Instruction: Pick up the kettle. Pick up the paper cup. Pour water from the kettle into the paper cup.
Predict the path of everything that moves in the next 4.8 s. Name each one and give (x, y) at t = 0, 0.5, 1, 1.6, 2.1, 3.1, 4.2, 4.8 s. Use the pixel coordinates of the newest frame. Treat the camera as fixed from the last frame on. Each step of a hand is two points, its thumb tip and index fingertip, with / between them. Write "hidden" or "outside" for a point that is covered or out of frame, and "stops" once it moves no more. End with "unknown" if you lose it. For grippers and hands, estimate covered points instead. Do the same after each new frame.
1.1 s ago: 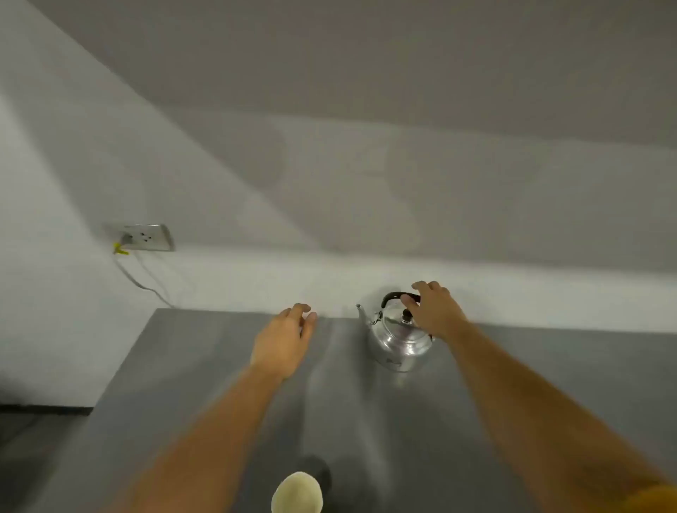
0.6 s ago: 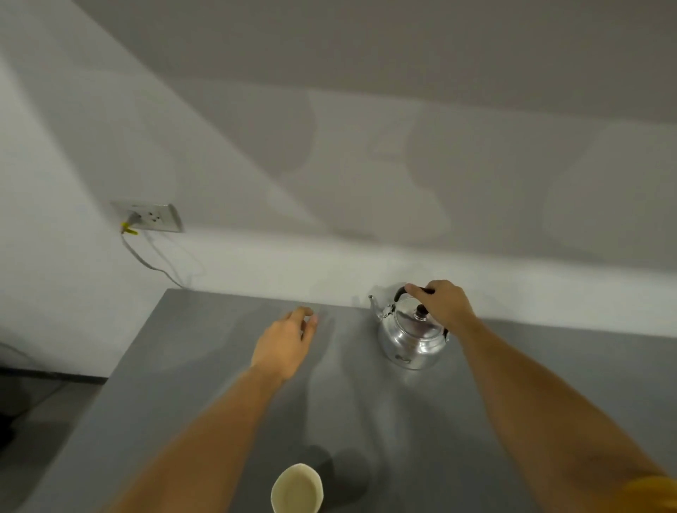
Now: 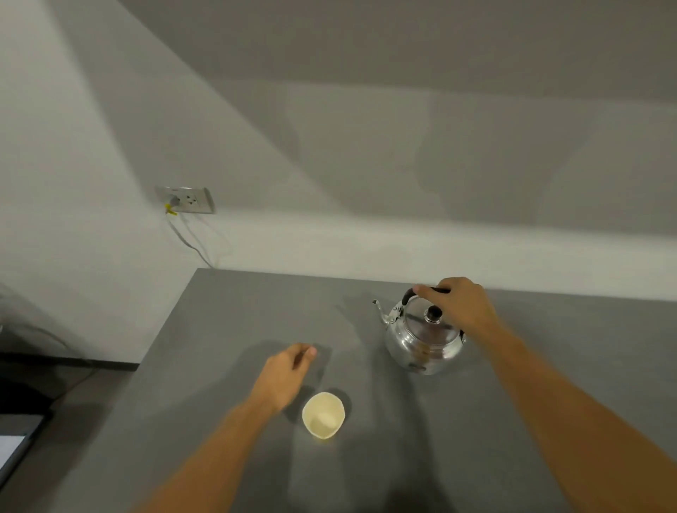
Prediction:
silver kettle with black handle: (424, 336) (413, 408) (405, 441) (404, 426) (406, 416) (406, 411) (408, 404) (409, 403)
left hand: (312, 349)/(312, 354) (339, 442)/(321, 405) (338, 445)/(323, 413) stops
right hand: (416, 285)/(441, 307) (400, 351)/(436, 375) (369, 392)/(402, 405) (343, 392)/(375, 399) (334, 390)/(365, 395) (333, 392)/(361, 399) (328, 393)/(351, 393) (326, 393)/(349, 394)

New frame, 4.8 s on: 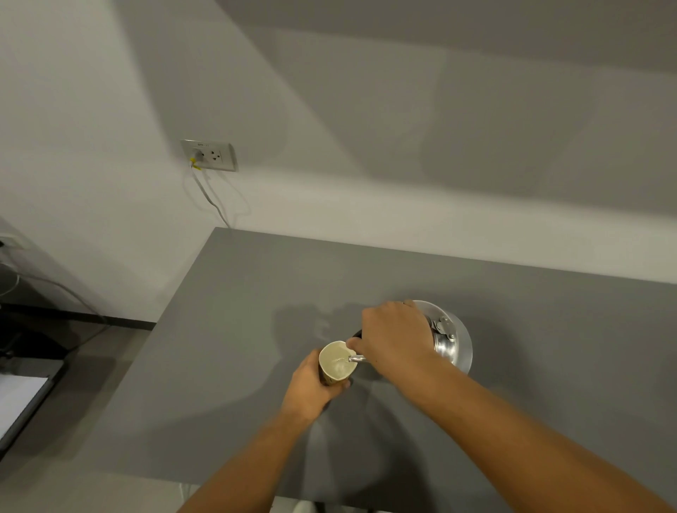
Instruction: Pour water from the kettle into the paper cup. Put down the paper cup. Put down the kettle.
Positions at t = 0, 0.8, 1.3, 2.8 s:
silver kettle with black handle: (425, 344) (419, 365) (436, 354) (424, 253)
paper cup: (337, 363) (336, 363) (344, 346) (340, 345)
left hand: (350, 385)/(338, 358) (352, 385)/(336, 358) (356, 349)/(342, 325) (347, 242)/(345, 248)
right hand: (350, 332)/(372, 331) (366, 331)/(394, 336) (397, 306)/(429, 319) (429, 213)/(440, 228)

